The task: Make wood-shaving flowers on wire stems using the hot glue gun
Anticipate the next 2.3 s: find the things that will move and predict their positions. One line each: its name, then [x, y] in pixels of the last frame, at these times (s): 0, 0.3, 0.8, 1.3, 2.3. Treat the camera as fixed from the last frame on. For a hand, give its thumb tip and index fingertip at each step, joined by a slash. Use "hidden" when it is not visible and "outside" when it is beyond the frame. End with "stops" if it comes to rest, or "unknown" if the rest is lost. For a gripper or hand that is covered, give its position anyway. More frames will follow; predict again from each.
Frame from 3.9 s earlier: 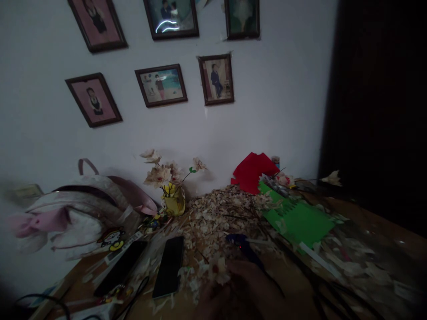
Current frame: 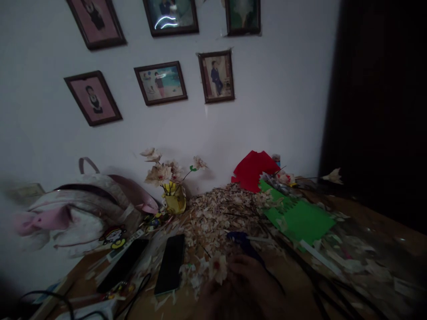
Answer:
wood-shaving flower on wire stem: [218, 268] [218, 261] [209, 252] [213, 249] [212, 247]

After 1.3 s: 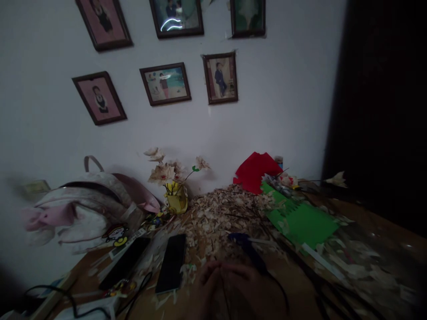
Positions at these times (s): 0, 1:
left hand: [223, 268]/[222, 266] [217, 267]/[216, 273]
right hand: [228, 272]/[222, 267] [247, 251]/[258, 259]

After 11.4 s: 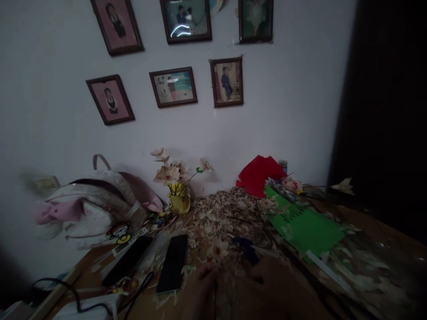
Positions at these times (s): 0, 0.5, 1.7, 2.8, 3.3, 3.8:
wood-shaving flower on wire stem: [217, 252] [222, 256] [221, 255] [227, 262] stops
left hand: [222, 268]/[220, 273] [229, 277]/[226, 281] [226, 278]/[215, 283] [232, 284]/[220, 287] stops

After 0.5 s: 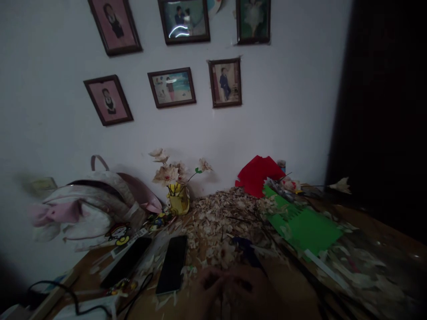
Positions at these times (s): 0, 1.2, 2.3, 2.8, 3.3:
left hand: [229, 277]/[226, 281] [226, 278]/[214, 283] [232, 284]/[219, 288] stops
right hand: [230, 284]/[222, 277] [235, 269]/[234, 268] [237, 272]/[233, 284] [240, 276]/[234, 277] [236, 274]/[232, 281]

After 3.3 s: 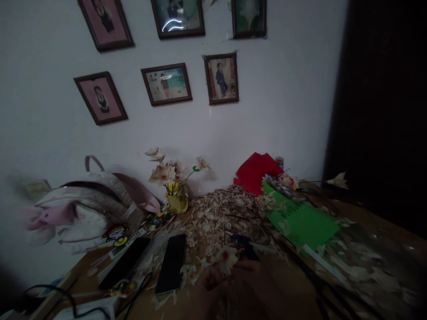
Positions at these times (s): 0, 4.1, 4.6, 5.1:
wood-shaving flower on wire stem: [226, 260] [221, 255] stops
left hand: [232, 281]/[219, 288] [226, 277]/[215, 284] [222, 275]/[213, 281] [223, 275]/[213, 281]
right hand: [235, 272]/[231, 279] [239, 277]/[234, 273] [233, 289]/[230, 291] unknown

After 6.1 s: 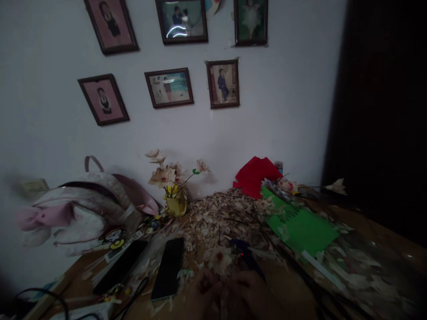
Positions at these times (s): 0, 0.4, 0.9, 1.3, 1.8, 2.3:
right hand: [229, 283]/[226, 289] [230, 290]/[226, 291] [229, 287]/[226, 291] [234, 281]/[229, 285] [230, 279]/[226, 283] [233, 273]/[229, 284]

